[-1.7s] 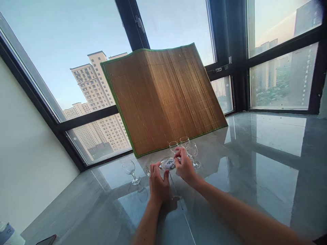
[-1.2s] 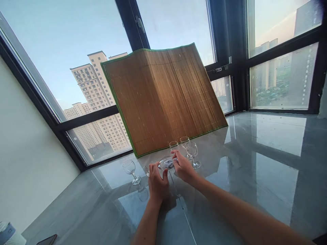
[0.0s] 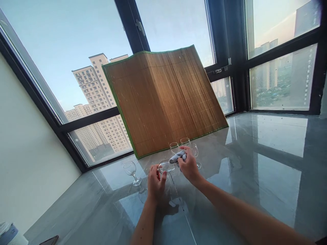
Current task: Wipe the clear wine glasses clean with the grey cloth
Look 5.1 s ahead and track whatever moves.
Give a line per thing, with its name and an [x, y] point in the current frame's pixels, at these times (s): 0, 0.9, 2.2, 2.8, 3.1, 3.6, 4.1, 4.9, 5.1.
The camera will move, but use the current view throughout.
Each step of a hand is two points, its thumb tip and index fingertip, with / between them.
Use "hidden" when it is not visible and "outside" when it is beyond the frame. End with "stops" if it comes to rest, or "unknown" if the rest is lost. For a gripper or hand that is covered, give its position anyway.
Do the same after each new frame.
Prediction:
grey cloth: [178, 157] [173, 162] [168, 192] [168, 188] [171, 183] [170, 177] [168, 167] stops
clear wine glass: [165, 167] [151, 168] [158, 167] [169, 161] [177, 158] [181, 157] stops
clear wine glass: [132, 171] [132, 171] [130, 171] [135, 170] [138, 168] [148, 166] [159, 168] stops
left hand: [165, 170]/[164, 169] [151, 164]/[157, 167] [137, 175]/[128, 177] [143, 173]/[137, 170] [144, 173]/[139, 169] [152, 171]/[148, 168] [161, 175]/[162, 165] stops
right hand: [180, 159]/[179, 149] [176, 164]/[175, 152] [172, 188]/[159, 180] [172, 186]/[169, 181] [174, 182]/[173, 176] [174, 176]/[172, 170] [173, 169]/[167, 154] [170, 171]/[165, 160] [170, 168]/[167, 159]

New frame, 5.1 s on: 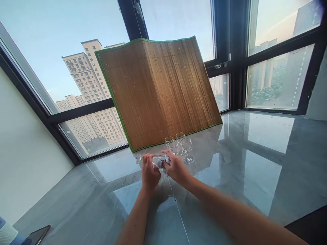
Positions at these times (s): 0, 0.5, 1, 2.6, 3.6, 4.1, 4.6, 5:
grey cloth: [164, 161] [163, 163] [165, 163] [160, 175] [176, 215] stops
left hand: [154, 167]/[156, 158] [154, 165]/[155, 157] [158, 164]/[155, 159] [154, 166]/[154, 165] [162, 173]/[160, 166] [164, 171]/[161, 166] [159, 170]/[160, 166] [163, 174]/[165, 170]
right hand: [164, 161]/[161, 152] [161, 162]/[159, 155] [162, 157]/[161, 149] [160, 174]/[154, 166] [174, 221]/[166, 217] [174, 220]/[167, 220] [173, 220]/[165, 220] [172, 218]/[165, 218]

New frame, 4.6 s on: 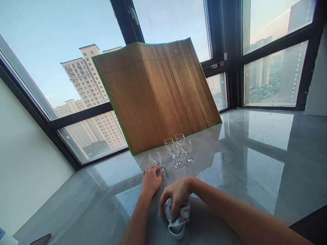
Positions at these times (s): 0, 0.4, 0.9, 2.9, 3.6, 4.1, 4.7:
grey cloth: [177, 219] [177, 219] [177, 218] hidden [173, 170] [174, 171] [170, 183]
clear wine glass: [175, 153] [175, 153] [175, 153] [154, 161] [146, 162] stops
clear wine glass: [156, 160] [156, 159] [148, 159] [139, 157] stops
clear wine glass: [169, 146] [169, 146] [169, 146] [169, 146] [169, 147] [167, 147] [156, 160]
left hand: [160, 172]/[160, 168] [163, 176]/[165, 172] [160, 176]/[157, 168] [158, 170]/[150, 166] [152, 172]/[151, 167] [151, 171]/[149, 169] [150, 171]/[150, 173]

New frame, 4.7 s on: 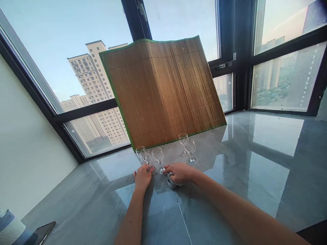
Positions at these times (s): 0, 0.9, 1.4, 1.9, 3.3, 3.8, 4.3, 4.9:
grey cloth: [172, 182] [164, 193] hidden hidden [195, 177] [190, 176] [175, 175] [164, 172]
clear wine glass: [158, 158] [149, 167] [149, 169] stops
clear wine glass: [190, 150] [190, 150] [190, 150] [190, 150] [189, 151] [182, 152] [166, 154] [152, 152]
left hand: [152, 168]/[152, 170] [146, 171]/[146, 169] [128, 165]/[133, 159] [131, 161]/[139, 155] [132, 160]/[142, 154] stops
right hand: [173, 178]/[163, 175] [165, 187]/[159, 185] unknown

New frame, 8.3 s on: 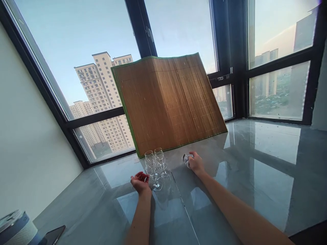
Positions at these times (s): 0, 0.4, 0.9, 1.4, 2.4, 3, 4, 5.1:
grey cloth: [187, 160] [187, 160] [186, 160] [186, 161] [186, 160] [186, 160] [185, 161] [173, 158]
clear wine glass: [155, 176] [155, 176] [155, 176] [155, 176] [155, 176] [155, 176] [155, 173] [166, 165]
left hand: [133, 177]/[140, 173] [133, 177]/[140, 173] [134, 176]/[141, 173] [134, 174]/[142, 172] [136, 173]/[143, 172] [137, 173]/[144, 172] [141, 172]/[151, 174] [171, 167]/[162, 160]
right hand: [191, 157]/[189, 154] [190, 157]/[189, 154] [190, 157]/[188, 155] [190, 157]/[187, 155] [190, 157]/[187, 156] [189, 158]/[186, 156] [189, 158]/[187, 155] [176, 160]/[175, 145]

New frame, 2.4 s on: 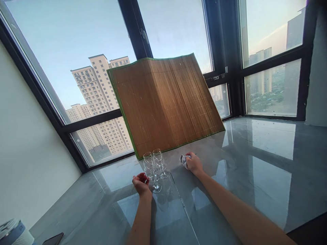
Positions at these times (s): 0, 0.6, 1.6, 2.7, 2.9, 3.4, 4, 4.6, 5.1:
grey cloth: [184, 161] [185, 161] [184, 161] [171, 158] [174, 164] [173, 163] [172, 167] [173, 167] [178, 156]
clear wine glass: [154, 178] [154, 178] [154, 175] [165, 166] [167, 167] [166, 166] [167, 168] [166, 169] [166, 163]
left hand: [135, 176]/[142, 174] [136, 175]/[143, 174] [140, 174]/[150, 176] [170, 168]/[161, 161] [171, 169]/[163, 161] [171, 168]/[163, 160] [169, 171]/[165, 160] [170, 171]/[165, 162] [165, 169]/[164, 163]
right hand: [188, 157]/[186, 156] [188, 158]/[185, 156] [188, 158]/[186, 155] [175, 161]/[173, 146] [174, 158]/[174, 145] [177, 159]/[174, 148] [174, 175]/[164, 153] [169, 170]/[166, 157] [176, 151]/[179, 147]

